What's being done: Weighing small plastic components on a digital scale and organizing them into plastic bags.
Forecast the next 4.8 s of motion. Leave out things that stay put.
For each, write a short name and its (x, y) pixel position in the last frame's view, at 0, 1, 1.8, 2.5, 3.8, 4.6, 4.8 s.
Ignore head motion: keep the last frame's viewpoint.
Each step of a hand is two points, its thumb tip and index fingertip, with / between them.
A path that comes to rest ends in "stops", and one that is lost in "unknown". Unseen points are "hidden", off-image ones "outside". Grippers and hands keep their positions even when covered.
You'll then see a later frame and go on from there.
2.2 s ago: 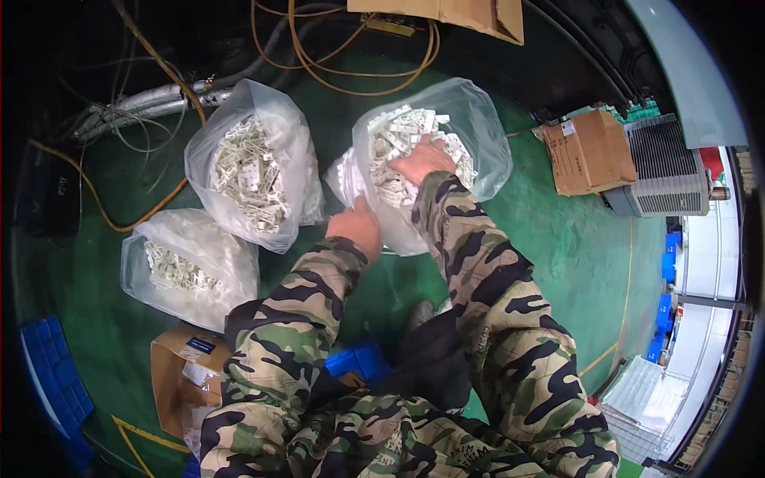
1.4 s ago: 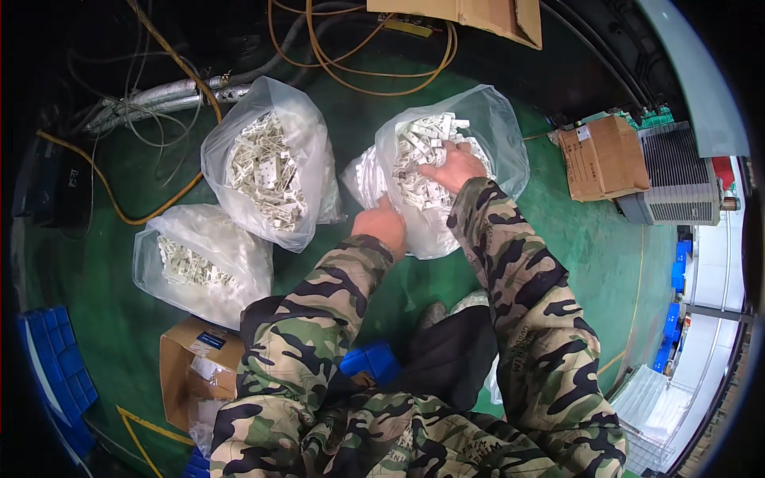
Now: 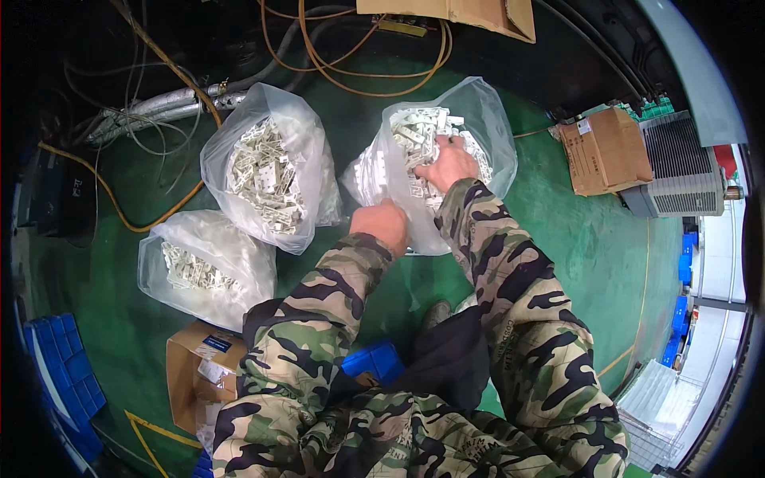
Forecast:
handful of white plastic parts: (442, 146) (505, 164) (519, 352) hidden hidden hidden hidden
left hand: (402, 233)/(391, 223) (464, 294)/(463, 291) (484, 316)/(478, 298) (477, 321)/(473, 318) (392, 176)/(382, 160) (388, 172)/(368, 157) (371, 176)/(362, 160)
right hand: (418, 172)/(443, 138) (516, 136)/(495, 131) (529, 333)/(520, 333) (528, 205)/(533, 188) (409, 162)/(420, 127) (393, 156)/(410, 132) (395, 159)/(409, 133)

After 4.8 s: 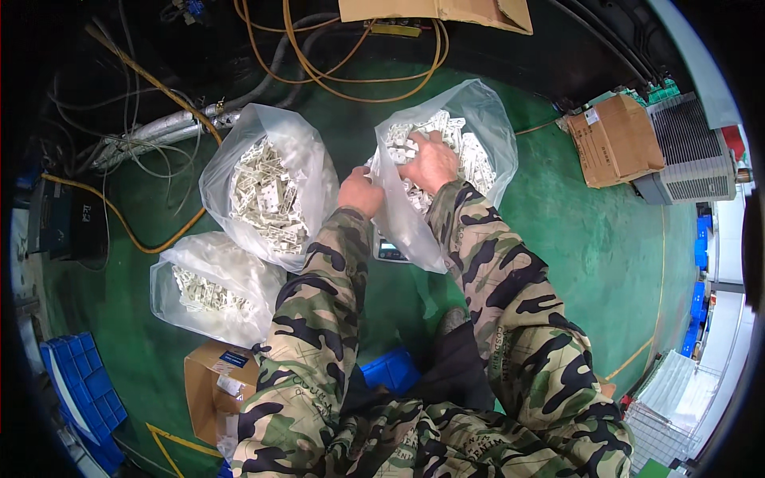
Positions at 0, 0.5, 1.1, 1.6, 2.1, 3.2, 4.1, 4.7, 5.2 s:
handful of white plastic parts: (411, 147) (410, 145) (435, 141) (468, 136) (497, 127) (466, 132) (470, 153) (581, 253) (557, 362)
left hand: (375, 187)/(365, 170) (381, 187)/(370, 172) (340, 154)/(339, 147) (319, 180)/(323, 168) (307, 347)/(308, 334) (329, 340)/(334, 334) (328, 331)/(334, 326) (341, 320)/(345, 315) (349, 324)/(354, 319)
right hand: (398, 168)/(411, 139) (400, 168)/(409, 139) (427, 159)/(439, 132) (462, 147)/(456, 142) (493, 137)/(481, 131) (451, 143)/(466, 135) (470, 139)/(466, 135) (609, 238)/(595, 221) (572, 355)/(567, 352)

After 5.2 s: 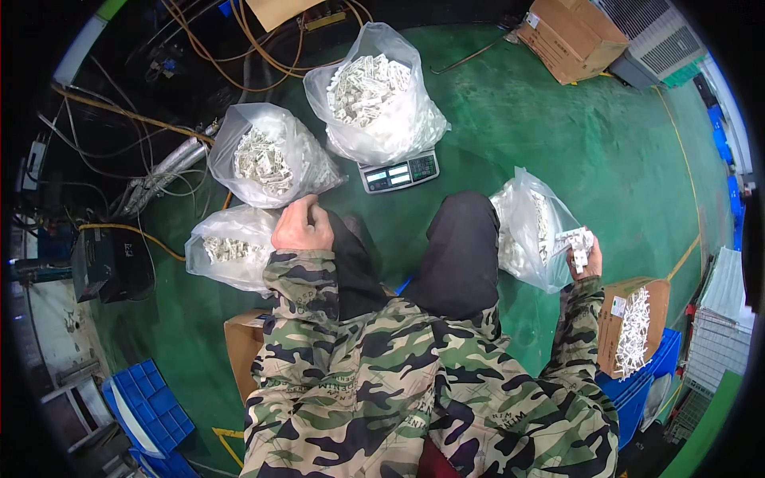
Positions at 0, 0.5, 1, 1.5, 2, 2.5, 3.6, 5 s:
handful of white plastic parts: (577, 244) (564, 252) (547, 240) hidden hidden hidden hidden hidden
a few white plastic parts: hidden hidden hidden hidden hidden (379, 70) (569, 249) hidden
left hand: (312, 205)/(313, 198) (306, 205)/(305, 197) (305, 207)/(304, 198) (313, 209)/(313, 200) (304, 216)/(304, 207) (296, 213)/(294, 205) (316, 211)/(316, 205) (301, 214)/(299, 209)
right hand: (590, 232)/(583, 229) (570, 234)/(562, 233) (549, 227)/(550, 224) (551, 169)/(554, 168) (377, 85)/(379, 70) (378, 85)/(389, 77) (565, 246)/(563, 251) (467, 153)/(470, 156)

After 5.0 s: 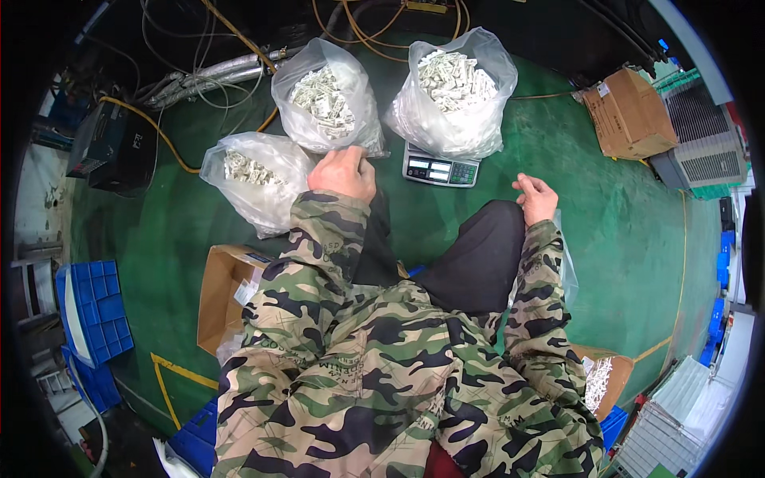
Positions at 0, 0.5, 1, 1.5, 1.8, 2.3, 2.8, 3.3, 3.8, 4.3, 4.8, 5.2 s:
large clear bag of white plastic parts: (452, 96) (452, 96) (452, 96) (452, 96) (452, 96) (452, 96) (456, 92) (454, 100) (557, 179) (561, 241) (545, 220) (547, 221)
smaller clear bag of white plastic parts: (564, 269) (564, 269) (564, 269) (564, 269) (556, 272) (522, 372) (514, 387) stops
left hand: (362, 161)/(363, 155) (369, 162)/(364, 156) (372, 159)/(365, 155) (373, 159)/(366, 156) (403, 163)/(394, 159) (404, 168)/(394, 162) (433, 80)/(394, 74) (425, 73)/(413, 85) (542, 128)/(536, 137) (546, 202)/(534, 204) (251, 297)/(250, 302) (278, 290)/(270, 288)
right hand: (520, 174)/(519, 178) (518, 173)/(516, 179) (559, 190)/(553, 192) (540, 335)/(530, 346) (524, 307)/(527, 313) (542, 399)/(535, 400) (597, 264)/(591, 274) (504, 91)/(509, 100) (612, 226)/(607, 236) (589, 266)/(580, 275) (588, 202)/(580, 214) (598, 214)/(596, 227)

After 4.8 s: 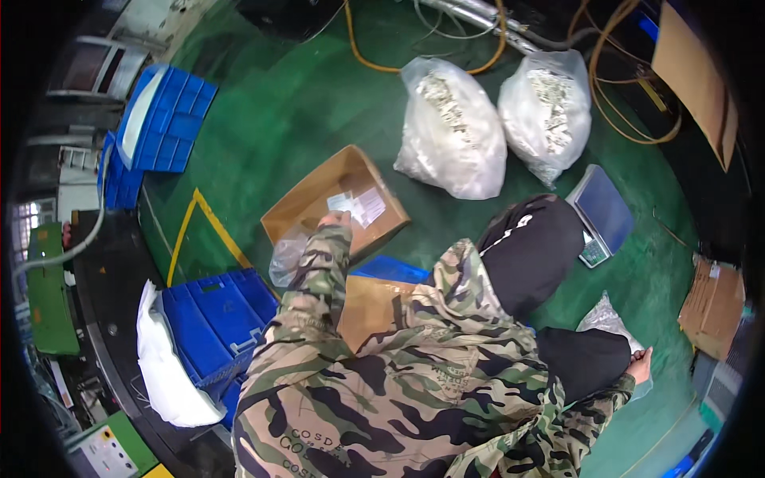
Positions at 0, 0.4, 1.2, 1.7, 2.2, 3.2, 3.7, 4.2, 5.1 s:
large clear bag of white plastic parts: (612, 335) (610, 334) (612, 347) (615, 335) (626, 381) stops
white paper slip: (369, 206) (369, 206) (361, 205) (355, 205) (474, 168) (634, 303) (649, 350) (628, 396) (616, 388)
white paper slip: hidden hidden hidden (345, 202) (432, 131) (609, 270) (587, 227) (574, 224) (573, 233)
left hand: (348, 213)/(342, 216) (369, 222)/(361, 215) (366, 214)/(360, 211) (349, 208)/(349, 210) (446, 156)/(446, 144) (608, 267)/(598, 267) (579, 231)/(577, 223) (566, 225)/(565, 222) (568, 231)/(566, 225)
right hand: (651, 348)/(639, 352) (647, 361)/(639, 369) (643, 381)/(632, 387) (641, 360)/(630, 360) (661, 304)/(655, 301) (637, 302)/(632, 297) (644, 358)/(639, 357) (612, 404)/(624, 403) (600, 392)/(603, 389)

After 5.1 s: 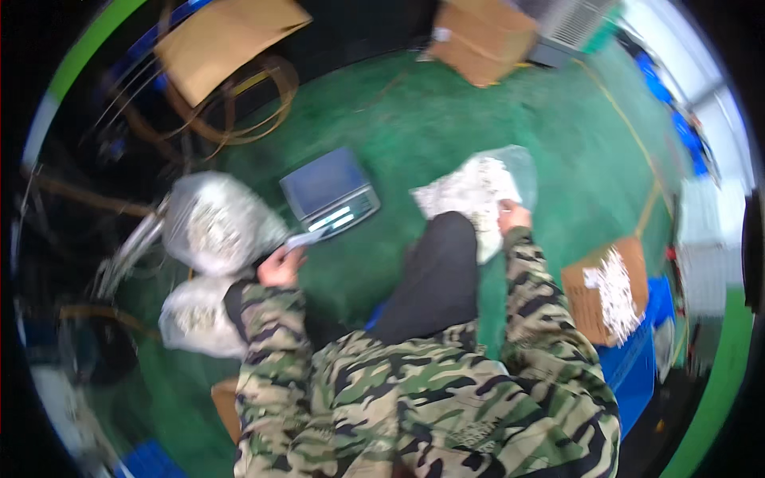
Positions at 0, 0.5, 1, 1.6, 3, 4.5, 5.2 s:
white paper slip: (304, 239) (305, 247) (279, 244) (192, 230) hidden (191, 236) (191, 236)
white paper slip: hidden hidden hidden hidden (287, 405) (191, 351) (203, 365)
left hand: (296, 248)/(296, 244) (313, 258)/(310, 238) (308, 249)/(312, 250) (228, 252)/(213, 246) (291, 402)/(297, 406) (196, 372)/(198, 374) (204, 386)/(195, 381)
right hand: (502, 207)/(501, 202) (338, 235)/(340, 236) (325, 228)/(325, 234) (322, 231)/(328, 239) (384, 230)/(391, 231) (304, 262)/(306, 261) (294, 271)/(299, 270)

